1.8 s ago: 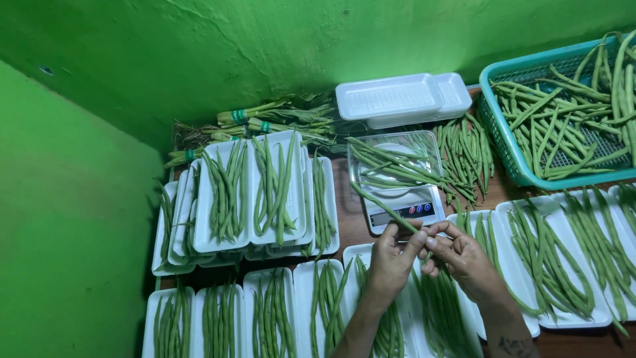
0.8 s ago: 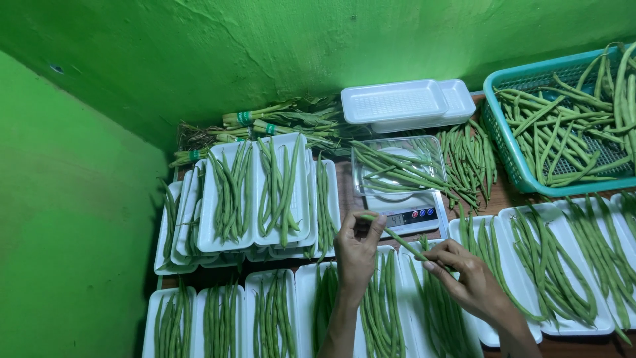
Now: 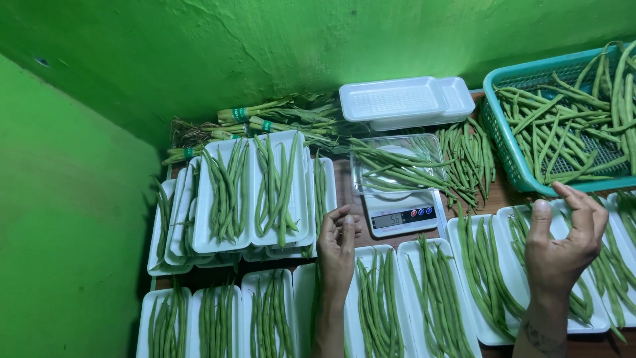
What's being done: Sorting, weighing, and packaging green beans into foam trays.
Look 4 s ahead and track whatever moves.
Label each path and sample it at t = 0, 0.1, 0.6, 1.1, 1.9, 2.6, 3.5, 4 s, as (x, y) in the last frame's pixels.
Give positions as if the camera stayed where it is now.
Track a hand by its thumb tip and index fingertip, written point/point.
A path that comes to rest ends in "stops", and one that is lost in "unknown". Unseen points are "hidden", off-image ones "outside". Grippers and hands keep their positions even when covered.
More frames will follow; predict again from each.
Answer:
right hand: (546, 202)/(557, 187) (540, 204)/(552, 189) (513, 195)/(519, 180) (373, 181)/(375, 175) (599, 71)/(597, 73) (461, 158)/(458, 147) (516, 128)/(515, 123) (422, 115)/(415, 106)

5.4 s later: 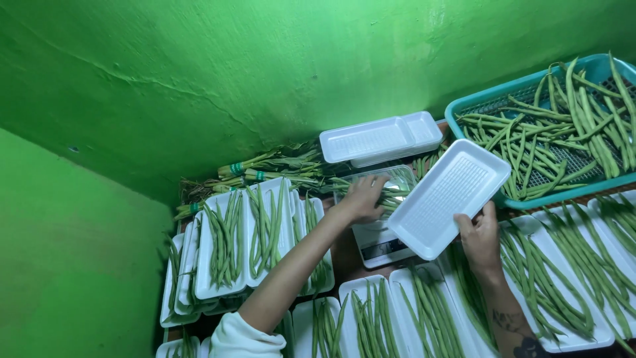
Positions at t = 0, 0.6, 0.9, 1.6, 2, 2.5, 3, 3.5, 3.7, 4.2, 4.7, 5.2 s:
white foam tray: (449, 199) (466, 181) (480, 186) (411, 223) (402, 226) (400, 230) (399, 230) (384, 227) (382, 229) (367, 233) (362, 237) (363, 220)
portion of green beans: (383, 196) (385, 202) (395, 174) (401, 218) (394, 223) (396, 229) (396, 231) (388, 231) (386, 232) (376, 234) (369, 237) (367, 219)
left hand: (384, 209)/(390, 179) (381, 217)/(386, 200) (391, 196)/(389, 184) (394, 213)/(392, 197) (379, 230)/(384, 213) (393, 225)/(388, 213) (400, 223)/(395, 222) (400, 220)/(390, 219) (396, 225)/(387, 224) (366, 214)/(373, 222) (358, 226)/(374, 221) (338, 215)/(345, 211)
right hand: (454, 213)/(467, 201) (470, 198)/(481, 188) (477, 205)/(493, 194) (423, 224)/(424, 204) (420, 219)/(418, 200) (400, 230)/(408, 204) (399, 225)/(434, 188) (406, 236)/(408, 218) (400, 234)/(406, 216) (399, 231)/(401, 224) (388, 237)/(392, 224) (417, 255)/(413, 227)

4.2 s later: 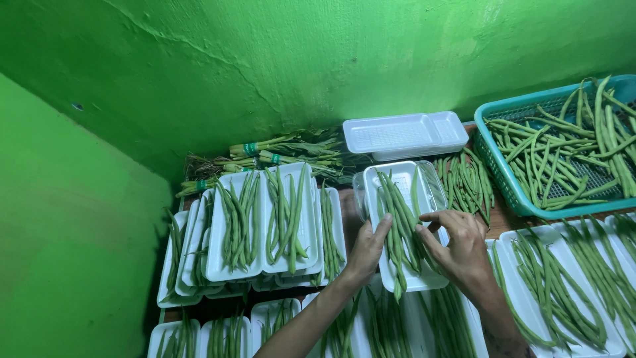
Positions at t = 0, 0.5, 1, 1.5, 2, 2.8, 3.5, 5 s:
white foam tray: (403, 227) (399, 230) (390, 212) (406, 223) (413, 297) (401, 295) stops
portion of green beans: (402, 229) (397, 231) (391, 212) (408, 223) (413, 297) (403, 296) stops
left hand: (394, 208)/(398, 217) (381, 219)/(395, 216) (357, 207)/(359, 203) (338, 192)/(330, 175) (326, 198)/(325, 184) (389, 239)/(397, 234) (398, 244)/(405, 240) (364, 256)/(370, 255)
right hand: (421, 229)/(422, 222) (408, 233)/(411, 220) (439, 254)/(433, 226) (466, 249)/(457, 229) (464, 273)/(448, 268) (534, 203)/(522, 196) (502, 189)/(529, 156) (588, 143)/outside

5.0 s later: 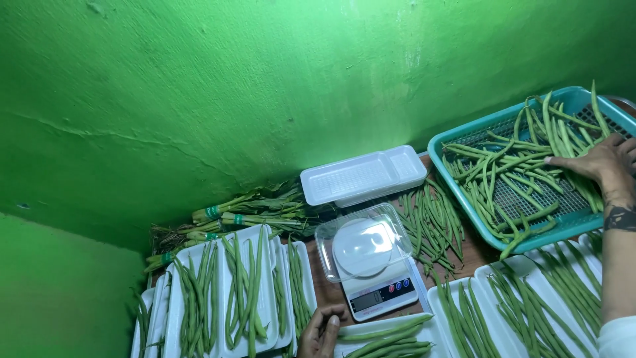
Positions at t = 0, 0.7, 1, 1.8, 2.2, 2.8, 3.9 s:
handful of green beans: (573, 144) (563, 138) (561, 132) (511, 155) (492, 193) stops
right hand: (549, 156)/(623, 132) (542, 163)/(584, 140) (557, 157)/(580, 149) (508, 181)/(533, 157) (593, 139)/(607, 131) (505, 196)/(519, 177) (566, 189)/(615, 171)

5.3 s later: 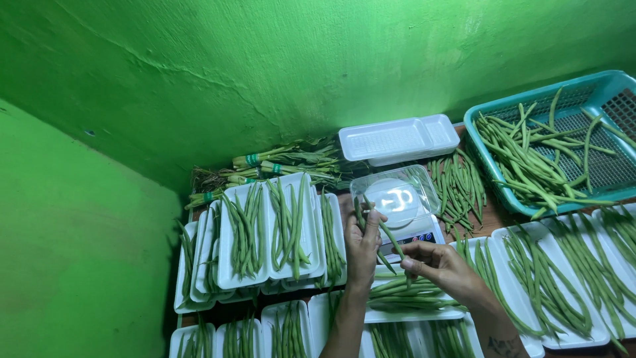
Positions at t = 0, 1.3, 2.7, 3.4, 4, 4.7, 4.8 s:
green bean: (386, 230) (387, 188) stops
curved green bean: (368, 237) (425, 232) (407, 232) (387, 194) stops
left hand: (374, 212)/(377, 210) (396, 253)/(404, 249) (367, 239)/(368, 226) (378, 245)/(376, 240) (373, 242)/(374, 237) (380, 250)/(386, 248) (387, 249)/(394, 245)
right hand: (405, 266)/(396, 256) (452, 214)/(448, 209) (438, 230)/(434, 213) (446, 230)/(438, 221) (441, 233)/(431, 226) (577, 157)/(581, 149) (582, 163)/(584, 154)

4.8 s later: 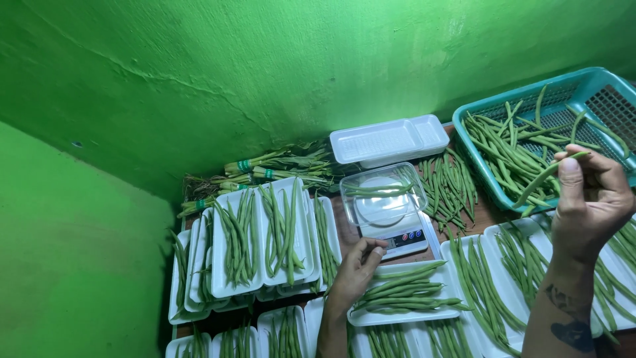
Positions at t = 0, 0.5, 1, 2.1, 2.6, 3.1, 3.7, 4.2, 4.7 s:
green bean: (542, 177) (405, 233) (435, 212) (380, 200) stops
green bean: hidden hidden hidden (543, 173) (557, 174) (367, 246) (398, 186) hidden hidden
green bean: hidden hidden hidden hidden hidden hidden (531, 206) (531, 210) (568, 184)
left hand: (382, 249)/(389, 246) (400, 247)/(408, 241) (397, 250)/(401, 244) (355, 243)/(358, 234) (360, 246)/(362, 237) (386, 243)/(386, 240) (329, 238)/(332, 232) (340, 240)/(346, 234) (347, 242)/(354, 238)
right hand: (569, 157)/(571, 149) (409, 230)/(410, 229) (417, 224)/(417, 204) (556, 222)/(559, 194) (596, 199)/(597, 194) (398, 259)/(393, 253) (424, 202)/(436, 178) (522, 214)/(527, 204) (594, 200)/(589, 192)

